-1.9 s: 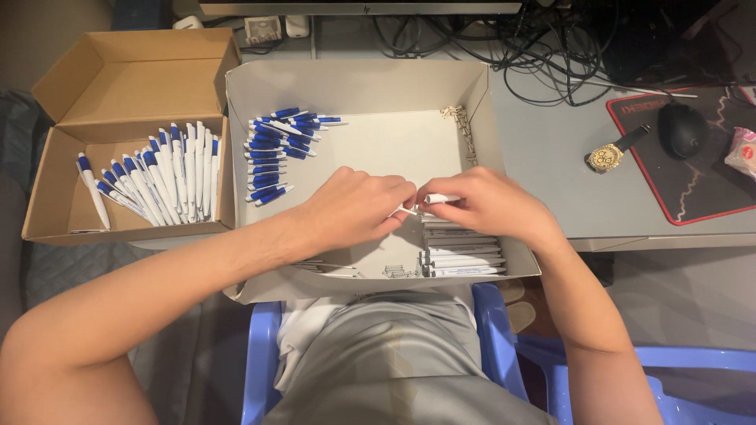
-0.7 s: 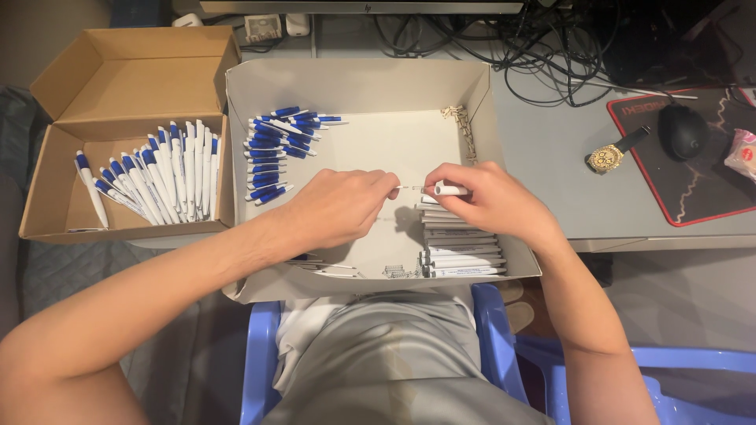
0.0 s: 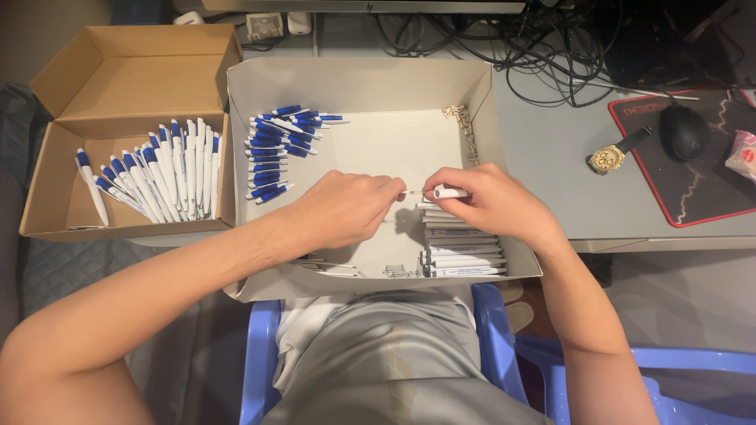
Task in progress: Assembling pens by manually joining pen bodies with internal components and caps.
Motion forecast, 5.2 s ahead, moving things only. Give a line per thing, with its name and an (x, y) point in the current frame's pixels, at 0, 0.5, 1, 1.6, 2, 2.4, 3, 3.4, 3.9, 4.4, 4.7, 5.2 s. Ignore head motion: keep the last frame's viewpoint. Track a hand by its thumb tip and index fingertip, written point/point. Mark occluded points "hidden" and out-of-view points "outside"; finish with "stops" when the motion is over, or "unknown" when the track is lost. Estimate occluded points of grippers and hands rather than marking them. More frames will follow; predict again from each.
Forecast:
white pen barrel: (450, 192) (450, 192) (451, 190) (449, 192) (451, 186) (442, 181) (433, 194) (456, 197) (441, 188) (449, 197) stops
thin white ink refill: (408, 192) (405, 191) (403, 188) (411, 193) (416, 188) (414, 177) (417, 199) stops
left hand: (386, 195)/(390, 199) (385, 193)/(389, 198) (382, 193)/(388, 195) (399, 198)/(399, 200) (406, 190)/(405, 189) (401, 179)/(401, 176) (418, 189)/(414, 182) (424, 185)/(443, 182) (415, 186)/(407, 178) (280, 169)/(283, 167) (272, 182)/(276, 180) (302, 180)/(305, 172)
right hand: (440, 199)/(427, 198) (440, 198)/(428, 198) (440, 197)/(429, 197) (438, 198)/(427, 198) (435, 194)/(427, 191) (435, 183)/(426, 187) (424, 198)/(423, 204) (436, 199)/(426, 204) (429, 193)/(420, 193) (427, 200)/(410, 196) stops

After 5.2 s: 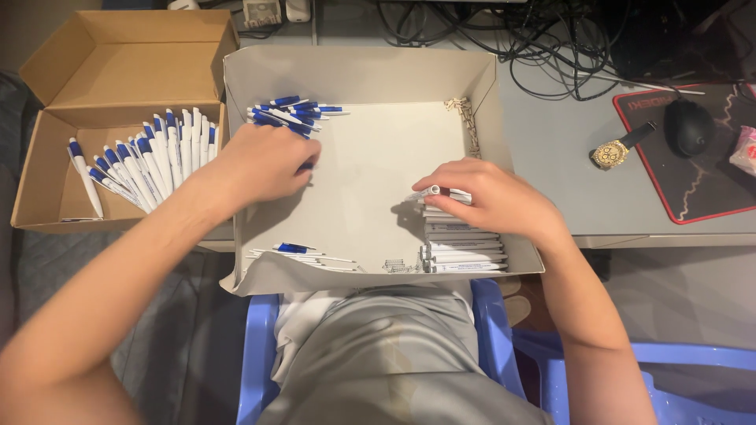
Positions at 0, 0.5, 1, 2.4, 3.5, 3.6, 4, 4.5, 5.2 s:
white pen barrel: (451, 194) (451, 200) (412, 207) (392, 213) (384, 197) (385, 198) (382, 197) (381, 195) (380, 242)
blue and white pen cap: (306, 166) (343, 205) hidden hidden hidden hidden hidden hidden hidden
left hand: (301, 172)/(304, 164) (343, 216)/(351, 205) (391, 216)/(395, 208) (398, 220)/(408, 213) (393, 205)/(396, 196) (394, 206)/(396, 196) (393, 205)/(396, 197) (391, 202)/(392, 194) (402, 287)/(356, 261)
right hand: (428, 198)/(414, 195) (428, 208)/(416, 207) (405, 218)/(403, 224) (472, 123)/(466, 128) (408, 187)/(403, 187) (406, 187)/(403, 188) (407, 190)/(404, 192) (405, 190)/(398, 196) (403, 208)/(404, 204)

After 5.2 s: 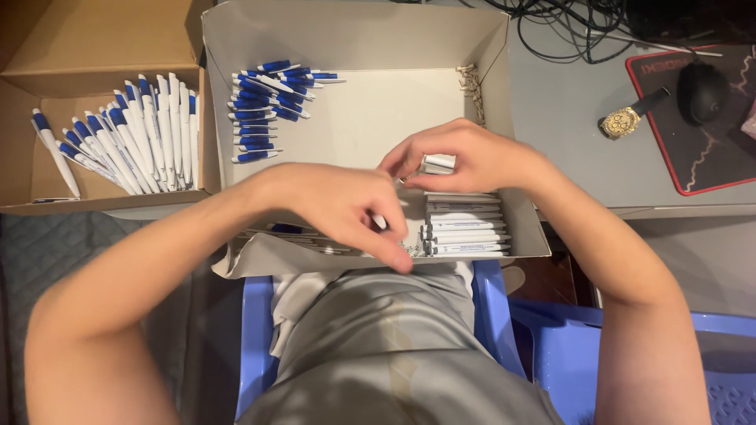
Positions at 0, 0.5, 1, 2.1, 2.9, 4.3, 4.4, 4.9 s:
white pen barrel: (380, 221) hidden hidden (366, 155) (380, 160) (413, 169) (409, 178) (412, 183)
blue and white pen cap: hidden hidden hidden (369, 159) (377, 165) (353, 179) (348, 185) (353, 189)
left hand: (404, 267)/(354, 241) (424, 281)/(376, 244) (415, 279)/(372, 239) (364, 166)/(374, 149) (369, 171)/(376, 155) (362, 183)/(373, 168) (359, 191)/(359, 182) (371, 200)/(372, 188)
right hand: (403, 183)/(404, 179) (413, 206)/(415, 200) (416, 212)/(425, 199) (399, 149)/(392, 150) (393, 170)/(390, 149) (444, 169)/(424, 162) (440, 178)/(420, 171) (436, 184)/(424, 192)

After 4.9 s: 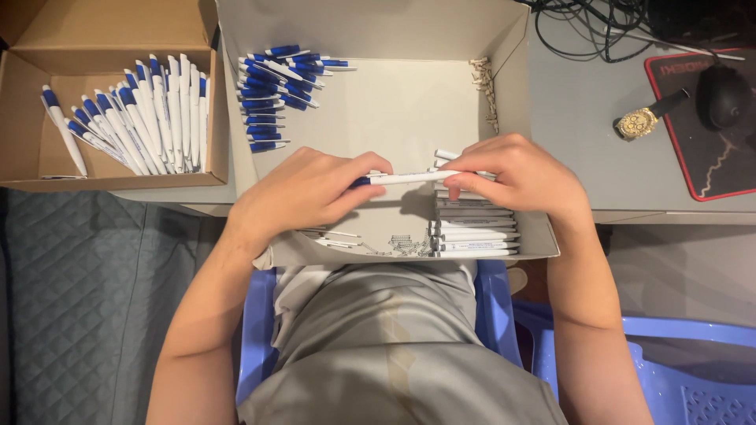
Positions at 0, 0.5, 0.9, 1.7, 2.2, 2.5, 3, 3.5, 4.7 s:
left hand: (380, 192)/(381, 180) (380, 185)/(378, 183) (375, 177)/(380, 187) (376, 180)/(383, 183) (377, 176)/(372, 186) (377, 177)/(374, 185) (380, 185)/(385, 187) (380, 179)/(377, 190) (384, 196)/(383, 186)
right hand: (447, 179)/(434, 187) (446, 172)/(446, 188) (449, 175)/(437, 172) (445, 171)/(448, 191) (444, 179)/(438, 188) (443, 176)/(448, 198) stops

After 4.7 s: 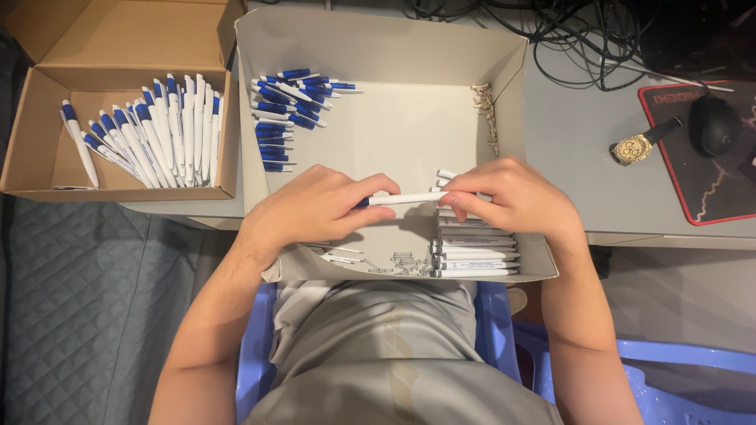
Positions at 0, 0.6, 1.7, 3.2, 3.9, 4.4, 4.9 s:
white pen barrel: (416, 197) (426, 194) (419, 191) (168, 74) (163, 132) (170, 132) (179, 132)
blue and white pen cap: (364, 202) hidden (367, 191) outside (151, 78) (162, 82) (176, 85)
left hand: (388, 215)/(386, 204) (382, 194)/(381, 199) (388, 201)/(391, 196) (101, 2)/(83, 4) (165, 88)/(153, 68) (216, 74)/(207, 71) (303, 249)/(306, 238)
right hand: (446, 193)/(453, 218) (446, 198)/(436, 203) (449, 188)/(453, 214) (442, 195)/(444, 202) (446, 194)/(448, 202) (459, 191)/(442, 199) (453, 199)/(463, 211)

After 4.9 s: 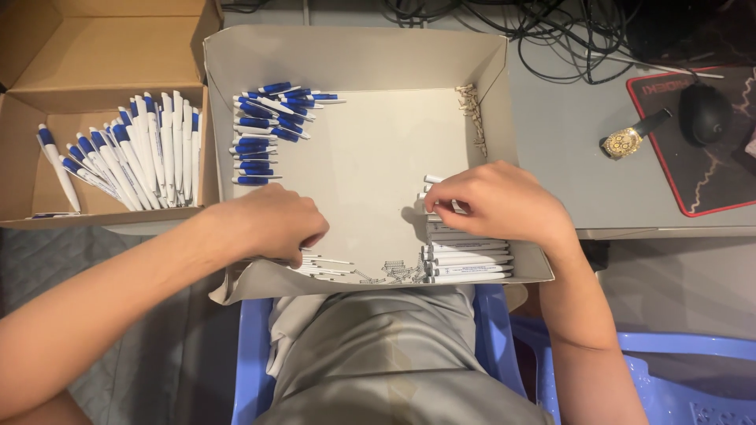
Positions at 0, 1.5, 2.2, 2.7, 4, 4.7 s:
thin white ink refill: hidden (350, 268) (367, 263) (379, 259) (392, 207) (399, 181)
left hand: (293, 261)/(296, 250) (334, 264)/(329, 264) (342, 243)/(339, 243) (369, 273)/(375, 263) (388, 231)/(386, 225) (405, 199)/(404, 199)
right hand: (442, 204)/(452, 216) (443, 201)/(427, 204) (442, 201)/(427, 205) (442, 201)/(430, 207) (437, 201)/(425, 203) (433, 207)/(427, 211)

